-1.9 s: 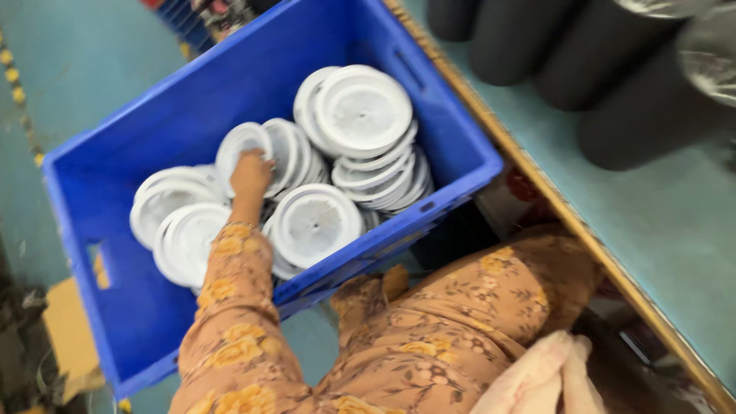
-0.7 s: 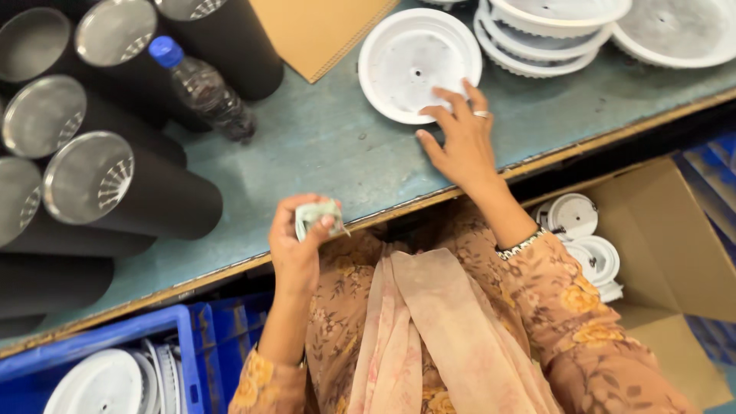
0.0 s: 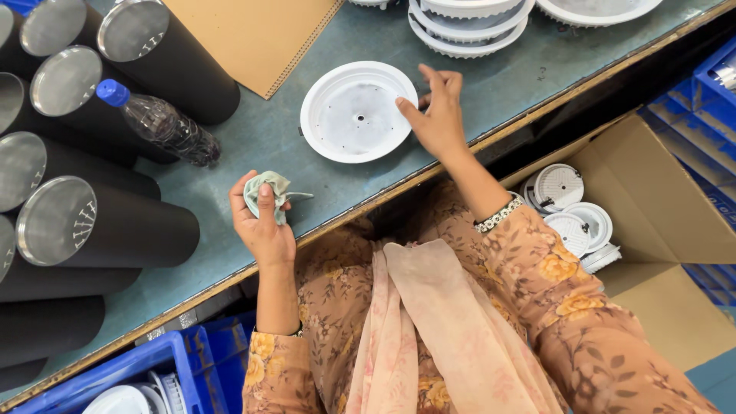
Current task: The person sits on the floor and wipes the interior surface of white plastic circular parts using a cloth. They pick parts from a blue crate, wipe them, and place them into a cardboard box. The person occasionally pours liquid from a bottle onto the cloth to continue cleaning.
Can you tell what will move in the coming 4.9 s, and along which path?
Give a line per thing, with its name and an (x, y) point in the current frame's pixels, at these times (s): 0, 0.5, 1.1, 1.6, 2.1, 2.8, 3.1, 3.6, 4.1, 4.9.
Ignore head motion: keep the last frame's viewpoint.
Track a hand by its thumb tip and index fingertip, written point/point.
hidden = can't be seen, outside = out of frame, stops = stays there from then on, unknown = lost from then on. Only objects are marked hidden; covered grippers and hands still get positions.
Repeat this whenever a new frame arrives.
large white circular plastic part: (359, 112) (337, 150) (329, 152) (315, 152) (318, 153) (315, 155) (311, 158) (318, 158) (348, 142) (350, 145)
pale green cloth: (267, 195) (263, 184) (328, 138) (312, 147) (364, 151) (362, 143) (279, 103) (271, 112) (376, 105) (277, 181)
left hand: (264, 185)/(254, 172) (259, 169)/(256, 158) (338, 131)/(333, 117) (314, 138)/(311, 129) (375, 152)/(375, 134) (362, 141)/(362, 126) (286, 97)/(274, 91) (283, 102)/(278, 97) (379, 109)/(378, 96) (286, 175)/(282, 166)
right hand: (404, 101)/(416, 73) (397, 125)/(402, 122) (369, 180)/(388, 115) (361, 215)/(363, 113) (360, 204)/(362, 135) (363, 204)/(360, 136) (353, 209)/(360, 126) (366, 189)/(362, 132) (390, 171)/(385, 153) (390, 173)/(381, 150)

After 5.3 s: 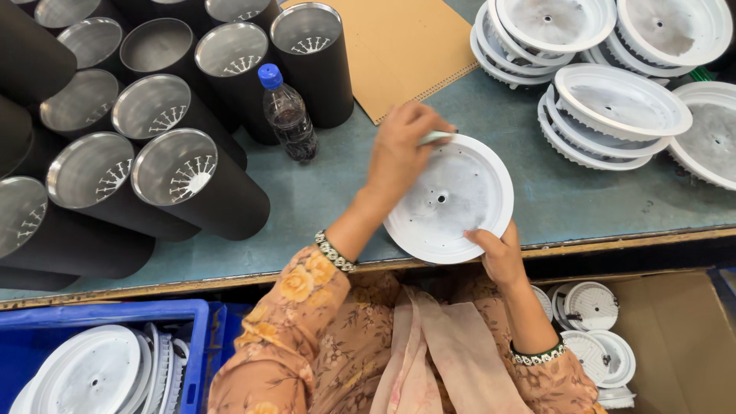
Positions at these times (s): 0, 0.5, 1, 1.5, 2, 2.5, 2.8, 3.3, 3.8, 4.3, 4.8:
large white circular plastic part: (447, 199) (442, 207) (443, 210) (441, 212) (440, 210) (440, 212) (436, 215) stops
pale green cloth: (435, 139) (488, 158) (374, 217) (371, 232) (375, 247) (396, 269) (464, 276) (390, 269) (441, 279) (372, 235) (357, 222)
left hand: (446, 143)/(448, 131) (492, 161)/(497, 155) (384, 220)/(386, 208) (385, 233)/(382, 225) (386, 245)/(386, 236) (392, 269)/(401, 256) (450, 277)/(468, 270) (395, 271)/(402, 262) (432, 279)/(444, 268) (378, 234)/(379, 225) (365, 221)/(362, 215)
right hand: (473, 234)/(470, 208) (475, 231)/(470, 211) (477, 226)/(470, 204) (474, 228)/(469, 204) (473, 223)/(468, 202) (490, 207)/(487, 181) (486, 205)/(482, 182) (485, 207)/(482, 184) (481, 210)/(478, 192) stops

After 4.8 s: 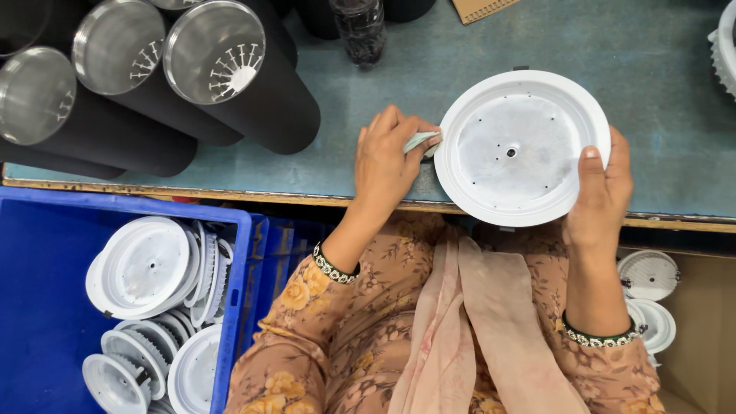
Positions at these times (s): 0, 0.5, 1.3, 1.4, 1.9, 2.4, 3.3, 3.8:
pale green cloth: (422, 143) (428, 163) (452, 210) (450, 203) (469, 215) (437, 187) (492, 227) (458, 206)
left hand: (432, 142)/(430, 134) (439, 161)/(436, 154) (453, 203)/(456, 192) (456, 195)/(456, 187) (473, 211)/(477, 198) (445, 183)/(444, 174) (495, 225)/(500, 209) (467, 203)/(467, 190)

